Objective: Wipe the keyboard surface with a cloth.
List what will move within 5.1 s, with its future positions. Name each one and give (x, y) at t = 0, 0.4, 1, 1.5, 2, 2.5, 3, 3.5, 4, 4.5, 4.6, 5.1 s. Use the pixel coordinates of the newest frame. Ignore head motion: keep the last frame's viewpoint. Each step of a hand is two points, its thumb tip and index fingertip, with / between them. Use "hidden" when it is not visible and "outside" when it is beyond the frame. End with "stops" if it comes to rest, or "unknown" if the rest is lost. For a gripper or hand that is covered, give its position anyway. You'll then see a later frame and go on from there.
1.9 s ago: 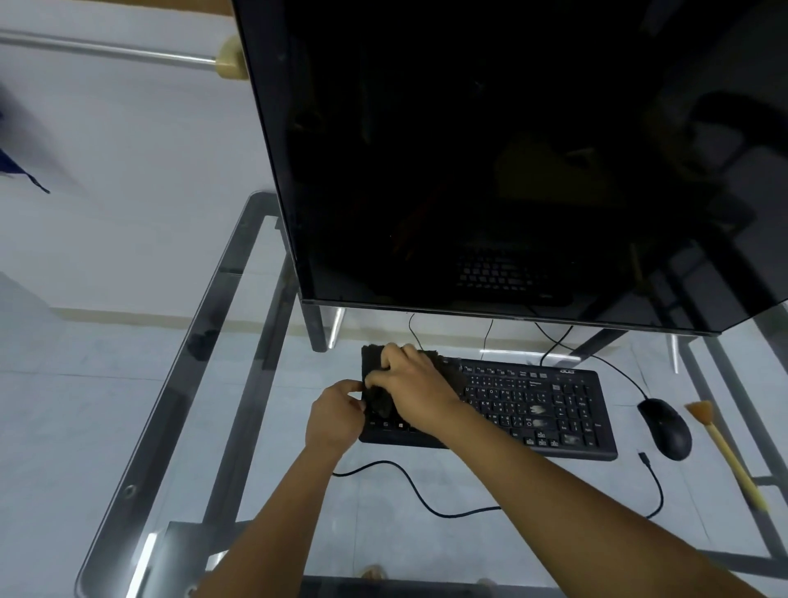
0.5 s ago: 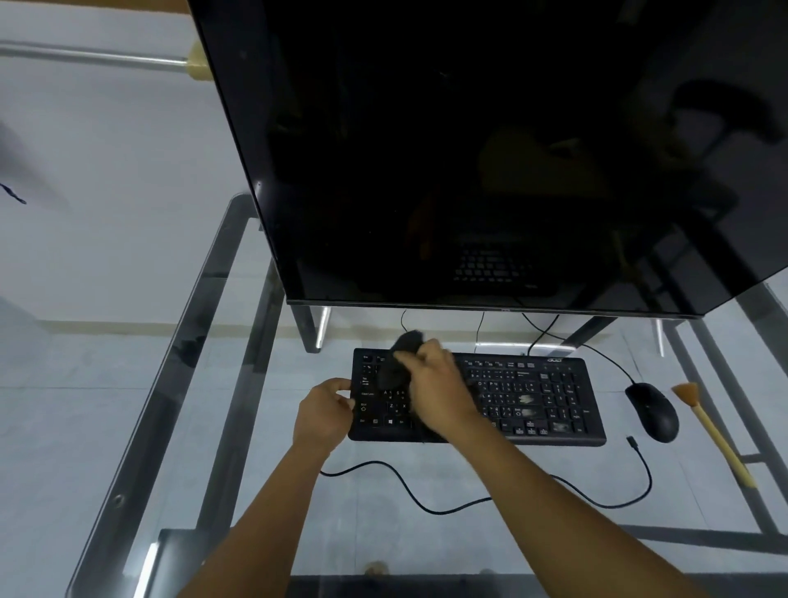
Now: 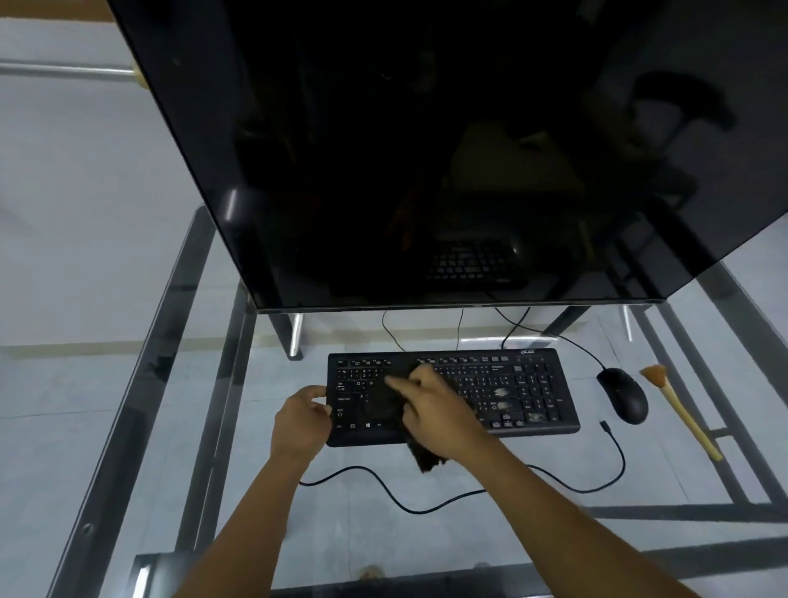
black cleaning cloth: (406, 407) (420, 398) (434, 406) (462, 398) (467, 371) (481, 397) (509, 408) (536, 420) (566, 428) (560, 405) (548, 402) (527, 382)
left hand: (321, 409)/(332, 394) (319, 410)/(326, 391) (383, 407)/(373, 372) (402, 403)/(387, 367) (423, 404)/(409, 369) (424, 402)/(410, 367) (444, 398)/(423, 365) (483, 393)/(460, 356) stops
right hand: (406, 404)/(391, 370) (412, 404)/(408, 370) (430, 431)/(414, 393) (456, 386)/(457, 365) (469, 364)/(466, 348) (492, 400)/(472, 365) (525, 427)/(498, 394) (539, 452)/(511, 419) (566, 457)/(545, 420) (569, 429)/(543, 391) (562, 419)/(535, 386) (526, 399)/(502, 364)

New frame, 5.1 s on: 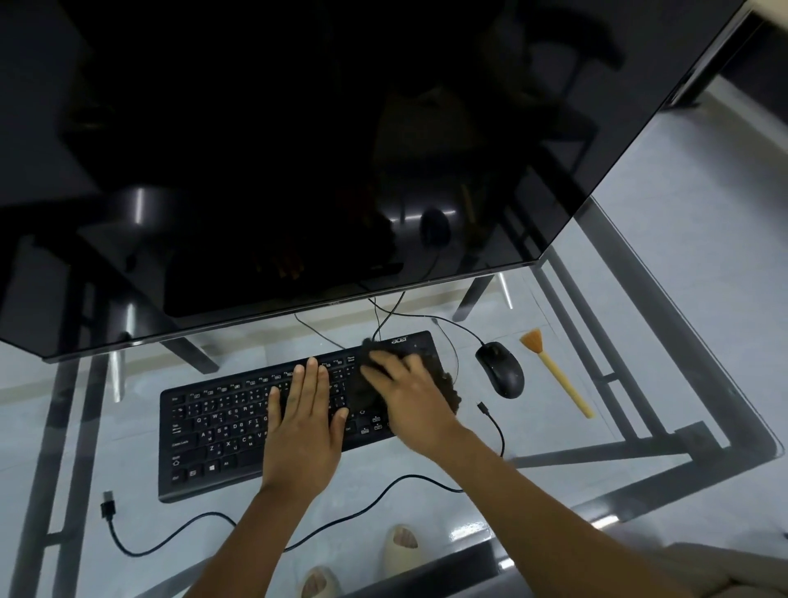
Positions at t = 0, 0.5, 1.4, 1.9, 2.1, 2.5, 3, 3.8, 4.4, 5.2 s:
black cleaning cloth: (394, 380) (437, 410) (422, 394) (415, 392) (452, 422) (414, 384) (398, 373) (337, 418) (306, 447) (306, 449)
left hand: (341, 407)/(319, 368) (340, 408)/(318, 372) (342, 407)/(319, 370) (339, 409)/(317, 373) (340, 408)/(318, 372) (339, 408)/(318, 371) (285, 421)/(239, 377) (227, 482)/(155, 414) (224, 485)/(153, 415) (226, 473)/(157, 405)
right hand: (395, 399)/(365, 366) (439, 446)/(414, 409) (436, 405)/(412, 369) (423, 425)/(393, 389) (452, 462)/(426, 419) (420, 407)/(394, 373) (399, 384)/(380, 355) (340, 448)/(301, 429) (322, 474)/(270, 465) (320, 479)/(271, 460)

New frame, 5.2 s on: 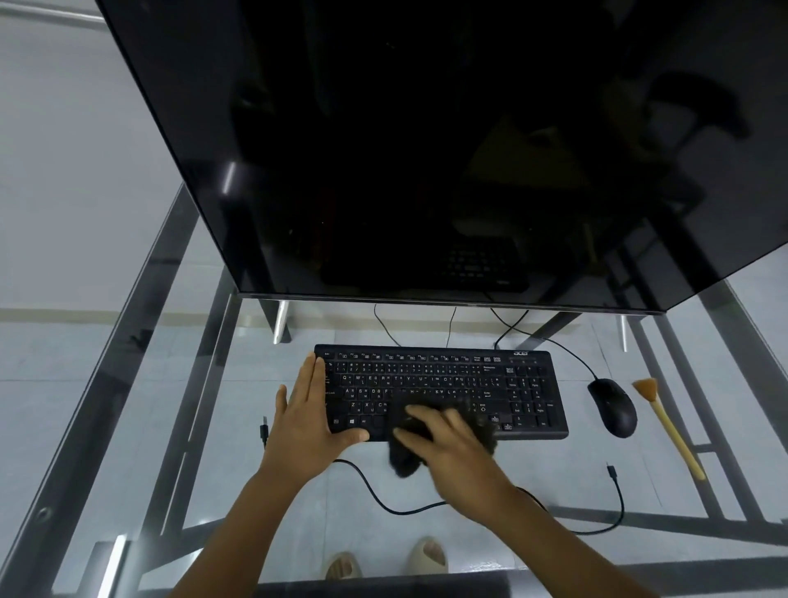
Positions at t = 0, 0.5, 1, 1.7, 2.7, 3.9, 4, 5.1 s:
black cleaning cloth: (431, 429) (399, 380) (392, 367) (358, 361) (366, 394) (433, 400) (415, 404) (558, 400)
left hand: (369, 429)/(318, 355) (368, 428)/(317, 356) (371, 429)/(318, 355) (350, 426)/(298, 361) (349, 434)/(301, 363) (358, 396)/(320, 347) (366, 389)/(326, 341) (390, 404)/(339, 354)
right hand: (437, 460)/(401, 429) (397, 389)/(374, 352) (388, 371)/(369, 337) (345, 368)/(323, 337) (376, 421)/(333, 413) (437, 425)/(397, 398) (430, 425)/(388, 403) (566, 430)/(552, 386)

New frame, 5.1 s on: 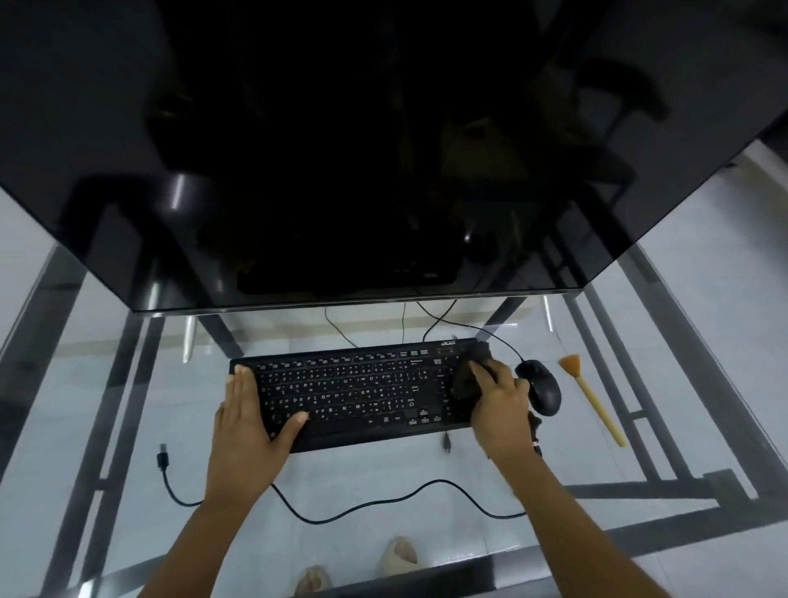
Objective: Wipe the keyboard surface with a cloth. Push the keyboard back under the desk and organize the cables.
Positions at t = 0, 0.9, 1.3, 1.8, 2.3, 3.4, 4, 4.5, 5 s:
black cleaning cloth: (483, 387) (334, 392) (297, 384) (288, 401) (396, 393) (446, 393) (475, 392) (682, 430) (655, 422)
left hand: (304, 414)/(247, 367) (308, 435)/(242, 369) (306, 446)/(230, 362) (290, 449)/(211, 369) (361, 410)/(342, 362) (395, 402)/(378, 365) (474, 390)/(461, 337) (654, 398)/(640, 393) (654, 414)/(634, 368)
right hand: (491, 416)/(476, 373) (329, 408)/(291, 382) (291, 402)/(262, 372) (283, 419)/(248, 398) (391, 420)/(355, 400) (453, 343)/(444, 336) (481, 363)/(494, 358) (691, 397)/(689, 384) (650, 394)/(645, 373)

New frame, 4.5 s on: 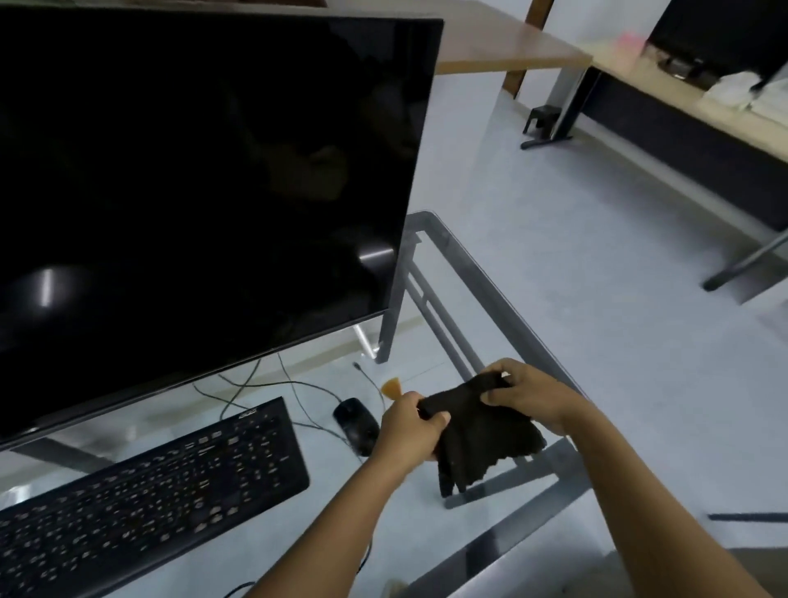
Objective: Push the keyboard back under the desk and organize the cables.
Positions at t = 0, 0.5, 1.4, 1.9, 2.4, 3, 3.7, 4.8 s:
black cleaning cloth: (480, 432) (483, 418) (463, 416) stops
black keyboard: (142, 512) (142, 512) (142, 512) (149, 510) (157, 506) (127, 477) (109, 467) (102, 466)
left hand: (445, 411)/(437, 407) (473, 415)/(451, 373) (179, 503)/(157, 453) outside (10, 587)/outside outside outside (238, 441)/(221, 402)
right hand: (480, 396)/(479, 382) (472, 393)/(466, 373) (265, 450)/(259, 416) (233, 476)/(246, 435) (255, 471)/(282, 432) (228, 438)/(260, 401) (220, 424)/(249, 389) (343, 431)/(361, 393)

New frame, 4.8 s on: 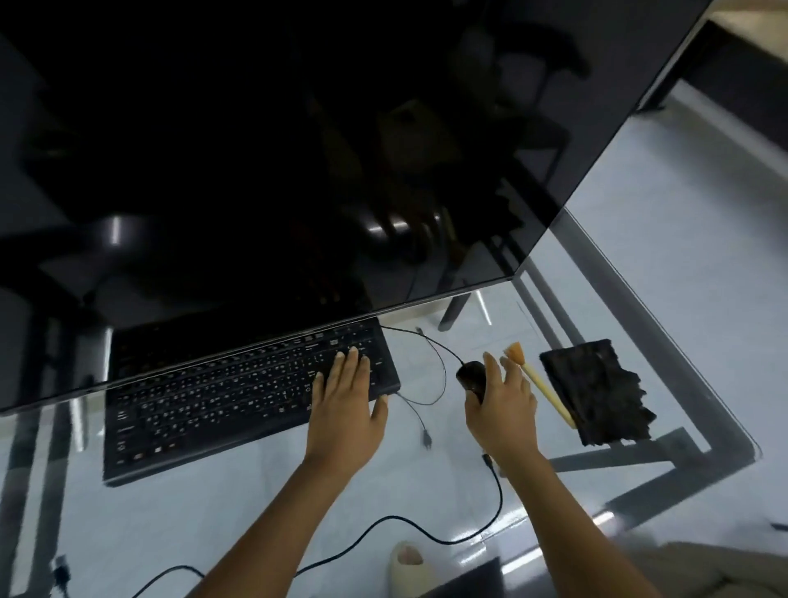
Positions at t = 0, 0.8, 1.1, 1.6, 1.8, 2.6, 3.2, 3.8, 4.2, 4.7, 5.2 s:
black wired mouse: (478, 383) (433, 338) (437, 346) stops
black USB cable: (335, 557) (335, 557) (335, 557) (335, 557) (347, 555) (262, 512) (168, 272) outside outside hidden outside
left hand: (382, 389)/(363, 350) (402, 384)/(386, 347) (353, 395)/(336, 359) (103, 574)/(101, 535) outside/(85, 588) (66, 534)/(97, 544) unknown
right hand: (469, 393)/(488, 359) (427, 349)/(437, 322) (386, 372)/(388, 337) (125, 561)/(120, 524) outside/(126, 584) (98, 485)/(99, 490) (170, 290)/(139, 304) outside unknown

